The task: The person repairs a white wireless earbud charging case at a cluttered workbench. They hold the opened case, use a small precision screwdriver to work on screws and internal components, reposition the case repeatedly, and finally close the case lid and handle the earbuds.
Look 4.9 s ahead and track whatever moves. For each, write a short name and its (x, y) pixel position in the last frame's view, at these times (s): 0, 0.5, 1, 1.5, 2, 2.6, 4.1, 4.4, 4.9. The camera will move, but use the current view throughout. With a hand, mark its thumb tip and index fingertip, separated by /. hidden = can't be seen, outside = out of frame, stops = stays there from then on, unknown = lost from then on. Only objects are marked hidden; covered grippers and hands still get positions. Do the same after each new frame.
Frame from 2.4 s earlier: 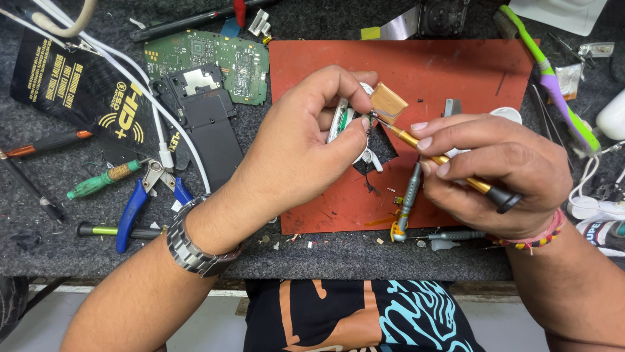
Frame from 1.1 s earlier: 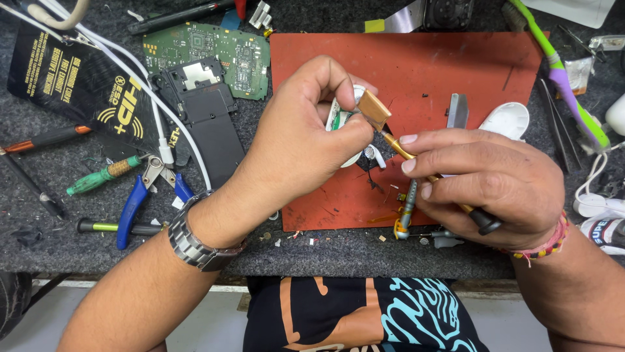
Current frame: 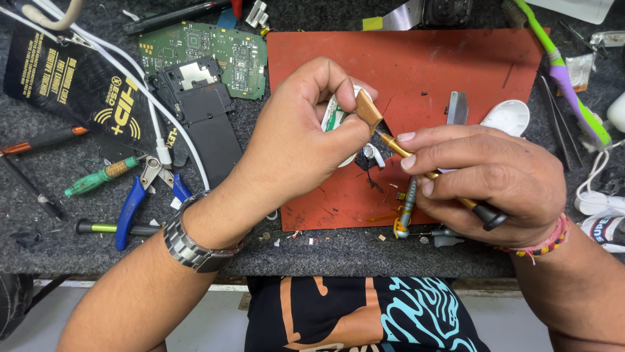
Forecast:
gold precision screwdriver with black cap: (437, 178) (446, 175) (448, 166) (453, 163) (443, 172) (440, 173) (438, 174) (437, 174) (436, 180)
right hand: (412, 192)/(431, 188) (421, 184)/(439, 176) (423, 175)/(445, 168) (430, 172)/(453, 171) (419, 182)/(439, 173) (416, 186)/(432, 179) (416, 187)/(432, 182) (415, 190)/(431, 184) (412, 193)/(427, 187)

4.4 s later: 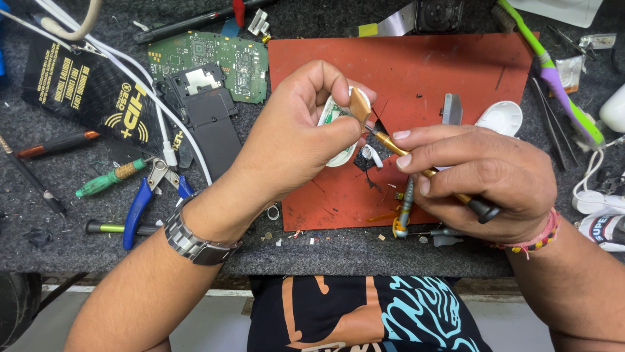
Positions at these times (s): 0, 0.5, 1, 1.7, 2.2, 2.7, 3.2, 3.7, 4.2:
gold precision screwdriver with black cap: (435, 175) (434, 181) (435, 177) (444, 171) (446, 168) (454, 152) (460, 144) (462, 145) (466, 138)
white earbud case body with circuit board and battery: (340, 126) (339, 126) (338, 127) (338, 127) (339, 126) (349, 124) (356, 120) stops
left hand: (362, 124)/(346, 103) (359, 129)/(343, 105) (362, 127)/(343, 104) (362, 127)/(342, 104) (361, 127)/(342, 107) (361, 128)/(362, 109) (363, 129)/(369, 94) (364, 131)/(370, 88) (366, 133)/(373, 91)
right hand: (413, 191)/(428, 184) (411, 194)/(425, 188) (417, 189)/(432, 187) (425, 177)/(444, 174) (428, 177)/(446, 174) (426, 157)/(452, 150) (436, 148)/(482, 137) (431, 144)/(475, 143) (441, 135)/(483, 130)

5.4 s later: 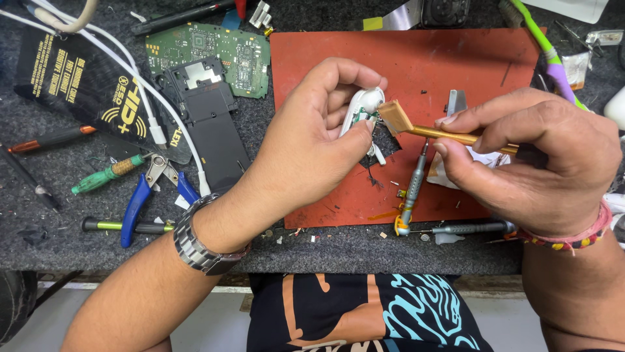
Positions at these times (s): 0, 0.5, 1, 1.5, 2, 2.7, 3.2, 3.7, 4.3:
gold precision screwdriver with black cap: (471, 141) (471, 142) (469, 144) (461, 146) (455, 148) (452, 142) (453, 139) (451, 142) (448, 141)
right hand: (441, 138)/(486, 141) (438, 140)/(484, 144) (439, 141)/(482, 144) (431, 146)/(469, 141) (426, 151)/(468, 138) (418, 150)/(468, 148) (418, 150)/(465, 144) (410, 142)/(463, 140) (425, 148)/(465, 141)

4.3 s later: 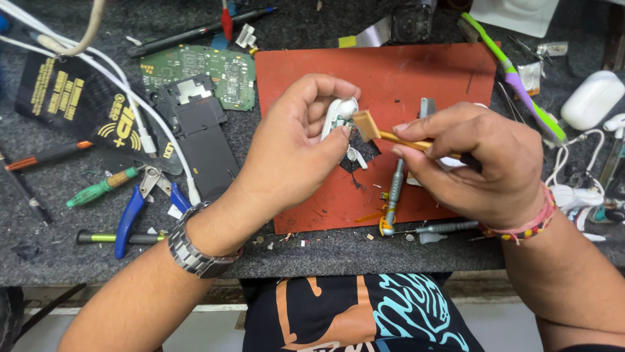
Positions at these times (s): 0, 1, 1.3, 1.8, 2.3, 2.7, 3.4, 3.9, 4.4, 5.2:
gold precision screwdriver with black cap: (424, 146) (431, 139) (487, 117) (416, 152) (426, 143) (451, 146) (413, 164) (425, 159) (407, 163) (570, 97)
white earbud case body with circuit board and battery: (337, 122) (340, 124) (341, 130) (350, 135) (358, 134) (369, 141) (363, 126) (367, 130) (366, 134) (535, 52)
left hand: (345, 129)/(351, 94) (345, 130)/(351, 94) (345, 130)/(350, 91) (347, 123)/(360, 90) (363, 142)/(371, 80) (367, 146)/(378, 84) (375, 155)/(373, 100) (377, 158)/(374, 108) (378, 158)/(377, 110) (312, 78)/(307, 54)
right hand: (403, 153)/(438, 145) (410, 147)/(458, 97) (461, 119)/(541, 51) (382, 149)/(394, 137) (392, 142)/(404, 129) (404, 137)/(418, 129) (388, 150)/(389, 131) (389, 160)/(397, 121) (379, 160)/(384, 122) (514, 92)/(536, 60)

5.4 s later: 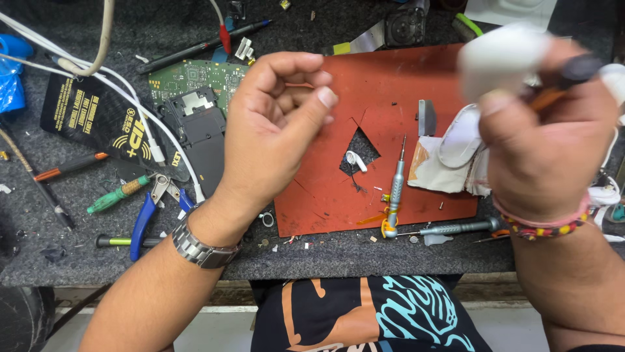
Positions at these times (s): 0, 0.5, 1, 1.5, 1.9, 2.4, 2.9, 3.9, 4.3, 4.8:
gold precision screwdriver with black cap: (549, 93) (445, 132) (513, 101) (484, 94) (471, 100) (455, 134) (471, 149) (464, 170) (526, 129) (513, 117)
white earbud case body with circuit board and battery: (503, 61) (371, 132) (357, 116) (354, 110) (352, 99) (388, 123) (400, 147) (404, 150) (468, 102) (460, 86)
white oval earbud case shell cover: (462, 137) (457, 139) (453, 141) (411, 120) (395, 114) (403, 102) (403, 102) (403, 102) (403, 102) (392, 114)
left hand: (327, 99)/(320, 62) (367, 148)/(374, 103) (351, 124)/(353, 87) (348, 116)/(349, 77) (339, 105)/(342, 68) (366, 145)/(369, 100) (382, 170)/(383, 121) (380, 171)/(378, 128) (382, 163)/(380, 102) (377, 146)/(377, 96)
right hand: (484, 104)/(506, 68) (412, 153)/(415, 104) (474, 119)/(483, 100) (441, 101)/(441, 96) (424, 109)/(426, 100) (406, 153)/(417, 118) (405, 164)/(425, 127) (401, 174)/(423, 118) (469, 126)/(487, 73) (444, 108)/(477, 66)

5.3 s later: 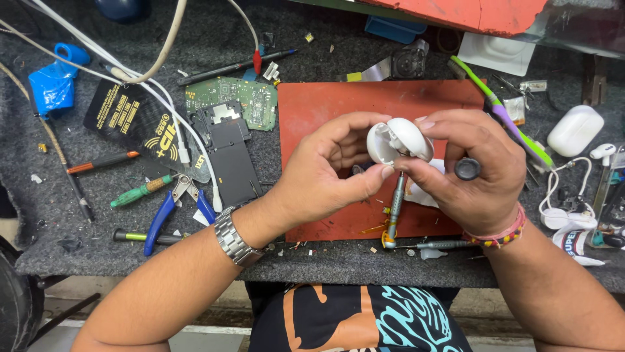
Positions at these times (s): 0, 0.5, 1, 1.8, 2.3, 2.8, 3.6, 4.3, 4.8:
gold precision screwdriver with black cap: (462, 170) (459, 170) (462, 172) outside hidden hidden (457, 173) (464, 177) (461, 202)
white earbud case body with circuit board and battery: (408, 139) (399, 141) (401, 140) (393, 138) (405, 149) (406, 147) (404, 158) (401, 171) (403, 183)
white oval earbud case shell cover: (384, 145) (375, 136) (377, 143) (387, 151) (400, 163) (401, 161) (401, 173) (404, 158) (406, 171)
left hand: (384, 173)/(389, 121) (380, 164)/(385, 112) (383, 170)/(387, 119) (376, 159)/(376, 115) (390, 173)/(388, 133) (391, 172)/(391, 132) (382, 190)/(387, 130) (384, 190)/(390, 148) (387, 201)/(388, 153)
right hand: (402, 162)/(427, 128) (407, 168)/(415, 134) (408, 164)/(422, 142) (499, 102)/(534, 53) unknown

